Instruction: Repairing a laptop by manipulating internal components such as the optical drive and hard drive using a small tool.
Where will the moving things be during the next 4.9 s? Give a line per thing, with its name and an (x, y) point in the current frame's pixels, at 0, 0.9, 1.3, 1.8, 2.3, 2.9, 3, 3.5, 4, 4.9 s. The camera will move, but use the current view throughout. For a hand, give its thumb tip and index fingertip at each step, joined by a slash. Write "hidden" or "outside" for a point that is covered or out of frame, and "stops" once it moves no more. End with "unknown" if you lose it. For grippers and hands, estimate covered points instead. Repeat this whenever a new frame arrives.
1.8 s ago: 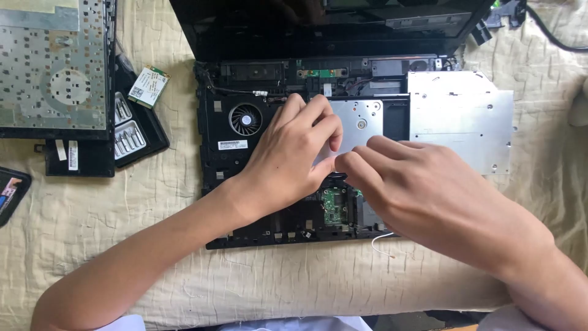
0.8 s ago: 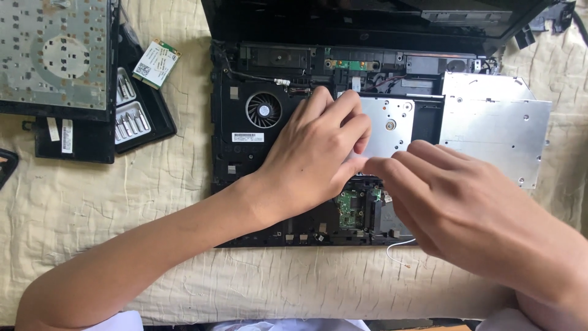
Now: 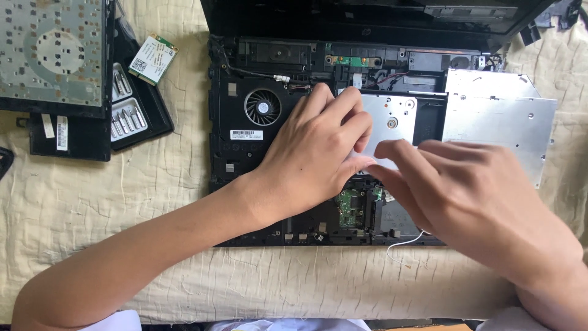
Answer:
left hand: (376, 164)/(355, 147) (365, 159)/(352, 148) (365, 160)/(351, 147) (368, 162)/(350, 148) (372, 168)/(352, 149) (369, 163)/(350, 149) (368, 165)/(349, 149) (371, 165)/(353, 148) (402, 194)/(391, 166) (396, 173)/(382, 185)
right hand: (373, 176)/(395, 166) (385, 183)/(371, 167) (377, 184)/(373, 168) (386, 181)/(378, 171) (378, 186)/(396, 157) (389, 184)/(376, 159) (399, 189)/(373, 169) (385, 168)/(390, 177) (378, 169)/(396, 133) (403, 180)/(433, 194)

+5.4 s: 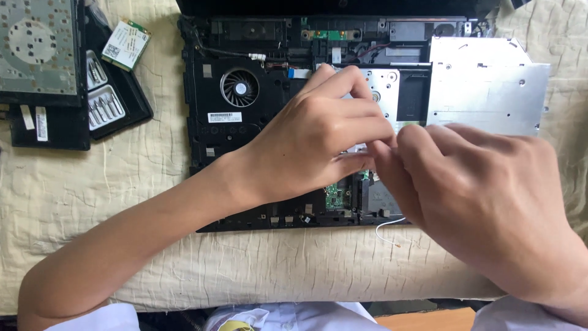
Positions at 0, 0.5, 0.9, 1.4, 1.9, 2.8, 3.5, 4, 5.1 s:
small white screwdriver: hidden hidden hidden hidden (406, 162) hidden hidden (367, 155) (362, 148)
left hand: (387, 158)/(377, 146) (388, 165)/(380, 158) (380, 152)/(357, 164) (372, 156)/(359, 167) (384, 170)/(359, 171) (373, 172)/(366, 158) (371, 159)/(357, 158) (372, 170)/(355, 160) (353, 172)/(365, 153)
right hand: (381, 143)/(435, 180) (408, 154)/(407, 164) (422, 157)/(399, 162) (379, 157)/(400, 183) (397, 159)/(416, 196) (390, 181)/(366, 156) (401, 165)/(385, 190) (379, 147)/(371, 164) (395, 182)/(359, 154)

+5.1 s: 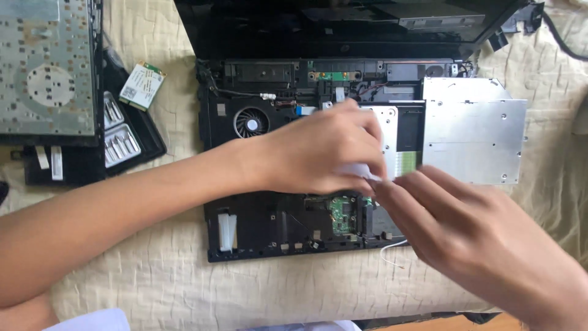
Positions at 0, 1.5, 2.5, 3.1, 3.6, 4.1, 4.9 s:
small white screwdriver: (375, 179) (386, 183) (465, 31) (520, 30) (512, 55) (517, 65) (529, 70)
silver optical drive: (425, 139) (425, 139) (425, 139) (425, 139) (425, 139) (435, 150) (428, 163)
left hand: (366, 199)/(377, 182) (337, 197)/(338, 179) (351, 204)/(364, 173) (349, 215)/(372, 183) (345, 214)/(370, 191) (344, 199)/(372, 184) (340, 196)/(367, 185)
right hand: (405, 209)/(374, 185) (381, 182)/(383, 193) (442, 25)/(460, 27) (504, 5)/(495, 46) (483, 28)/(519, 76) (493, 75)/(527, 103) (513, 80)/(488, 95)

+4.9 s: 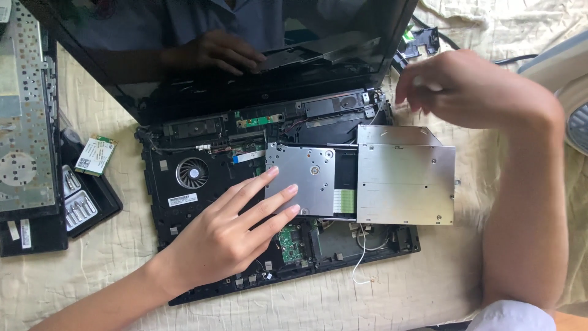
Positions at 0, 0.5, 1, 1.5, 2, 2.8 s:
small white screwdriver: (426, 84) (399, 118) (400, 116) (399, 106) (403, 73) (437, 68)
silver optical drive: (360, 178) (362, 185) (364, 186) (361, 187) (365, 192) (365, 192)
black HP laptop: (266, 125) (266, 125) (266, 125) (266, 125) (266, 123) (274, 111)
left hand: (274, 223)/(295, 210) (275, 225)/(295, 209) (264, 203)/(250, 159) (279, 226)/(291, 185) (282, 231)/(295, 181) (293, 225)/(301, 187)
right hand: (416, 94)/(402, 109) (372, 137)/(387, 139) (379, 139)/(365, 137) (381, 120)/(375, 129) (383, 80)/(378, 77) (391, 72)/(395, 66)

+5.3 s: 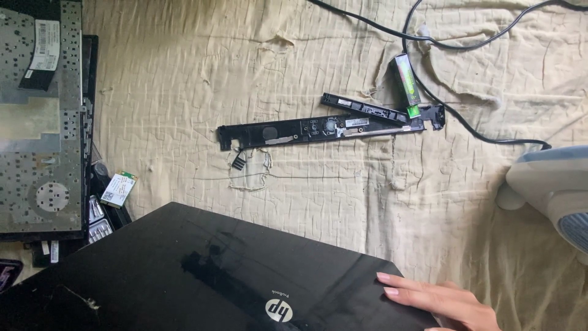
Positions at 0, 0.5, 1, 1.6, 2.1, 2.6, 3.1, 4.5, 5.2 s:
small white screwdriver: hidden hidden (456, 330) (417, 129) (442, 97) (466, 186) (393, 170) (295, 286) outside
silver optical drive: hidden hidden outside (346, 251) (350, 228) (338, 248) (340, 252) (338, 241) (338, 241)
black HP laptop: (248, 290) (248, 290) (273, 262) (254, 182) (272, 151) (276, 170) stops
right hand: (416, 323)/(385, 293) (430, 329)/(421, 323) (420, 305)/(423, 281) (383, 104)/(387, 94) (410, 78)/(406, 52) (439, 144)/(451, 138) (374, 165)/(367, 161) (266, 300)/(271, 300) outside

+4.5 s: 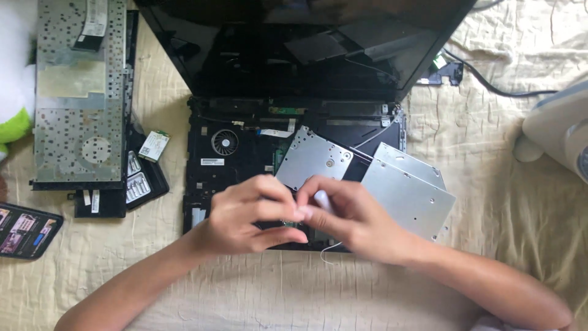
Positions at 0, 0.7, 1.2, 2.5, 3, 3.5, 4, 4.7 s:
small white screwdriver: (323, 200) (343, 239) (388, 197) (358, 190) (361, 193) (365, 180) (357, 180) (349, 192)
left hand: (304, 239)/(300, 215) (290, 238)/(280, 230) (267, 212)/(272, 203) (296, 167)/(309, 168) (297, 172)/(309, 170) (296, 176)/(309, 174) (286, 175)/(301, 177) (290, 170)/(299, 176)
right hand: (298, 211)/(301, 216) (312, 249)/(284, 234) (357, 211)/(353, 197) (340, 208)/(351, 175) (348, 210)/(355, 177) (361, 193)/(360, 162) (358, 190)/(354, 165) (336, 206)/(342, 180)

